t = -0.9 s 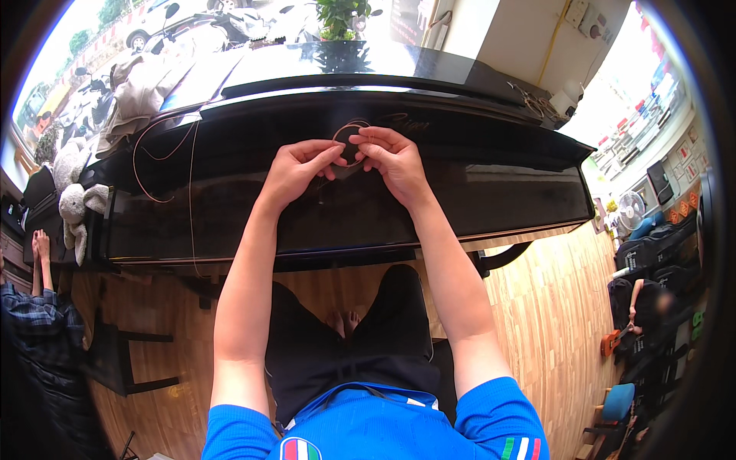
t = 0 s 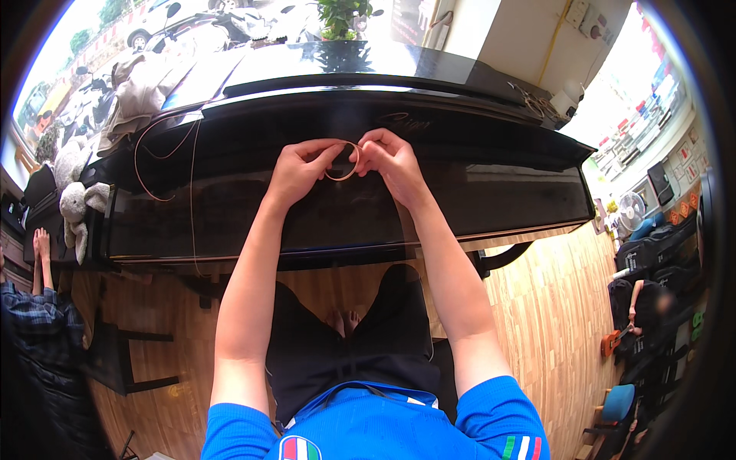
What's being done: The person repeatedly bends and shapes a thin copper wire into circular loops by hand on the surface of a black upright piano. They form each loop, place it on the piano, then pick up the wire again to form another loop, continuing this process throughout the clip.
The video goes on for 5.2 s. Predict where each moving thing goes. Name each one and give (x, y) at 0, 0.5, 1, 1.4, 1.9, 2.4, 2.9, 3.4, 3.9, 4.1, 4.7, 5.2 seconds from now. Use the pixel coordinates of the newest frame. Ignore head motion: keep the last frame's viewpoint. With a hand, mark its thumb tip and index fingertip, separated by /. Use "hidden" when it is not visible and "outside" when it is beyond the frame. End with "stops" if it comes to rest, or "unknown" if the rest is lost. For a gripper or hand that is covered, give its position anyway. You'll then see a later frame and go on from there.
thin copper wire: (342, 160) (343, 154) (355, 159) (356, 165) (346, 163) (347, 158) (347, 154) (347, 153) (343, 150) (345, 162) (356, 198) (366, 210)
left hand: (339, 148)/(342, 144) (305, 135)/(330, 132) (332, 160)/(345, 151) (335, 168)/(348, 153) (334, 155)/(339, 142) (334, 148)/(337, 127) (335, 147)/(333, 128) (326, 136)/(333, 130) (299, 124)/(321, 129) (308, 125)/(326, 127) (325, 133)/(334, 127) (333, 208)/(344, 197)
right hand: (366, 142)/(359, 137) (359, 141)/(356, 137) (360, 142)/(357, 139) (360, 145)/(355, 142) (357, 147)/(353, 142) (363, 142)/(356, 137) (373, 131)/(365, 130) (377, 134)/(374, 135) (376, 133)/(355, 160) (441, 118)/(396, 156) (378, 156)/(379, 142) (429, 179)/(421, 183)

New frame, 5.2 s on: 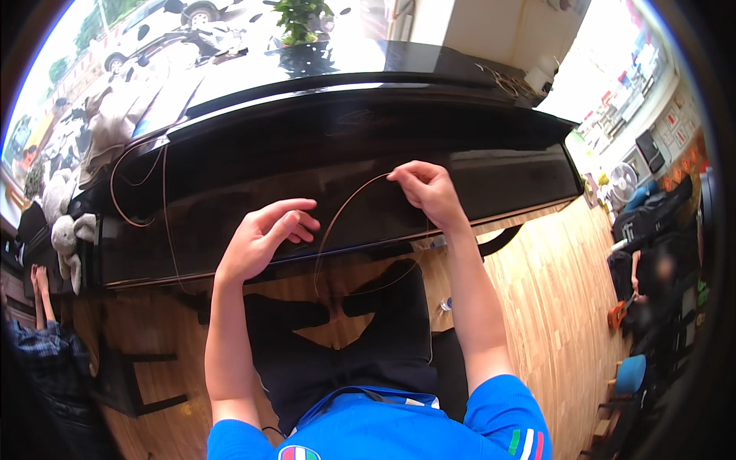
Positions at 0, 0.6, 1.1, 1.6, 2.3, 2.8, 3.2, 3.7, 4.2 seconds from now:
thin copper wire: (339, 213) (339, 267) (188, 226) (66, 199) (153, 155) (167, 142) (165, 148) (168, 154) (168, 154)
left hand: (299, 215)/(312, 203) (246, 296)/(245, 304) (71, 357)/(86, 366) (80, 363)/(91, 360) (134, 184)/(134, 173) (165, 162)/(154, 148) (163, 157)/(151, 154) (317, 210)/(302, 216) (331, 213)/(320, 202)
right hand: (399, 174)/(392, 179) (432, 247)/(428, 249) (390, 163)/(387, 158) outside (262, 41)/(264, 38) (293, 102)/(298, 69) (327, 169)/(334, 133) (371, 263)/(369, 266) (423, 380)/(430, 359)

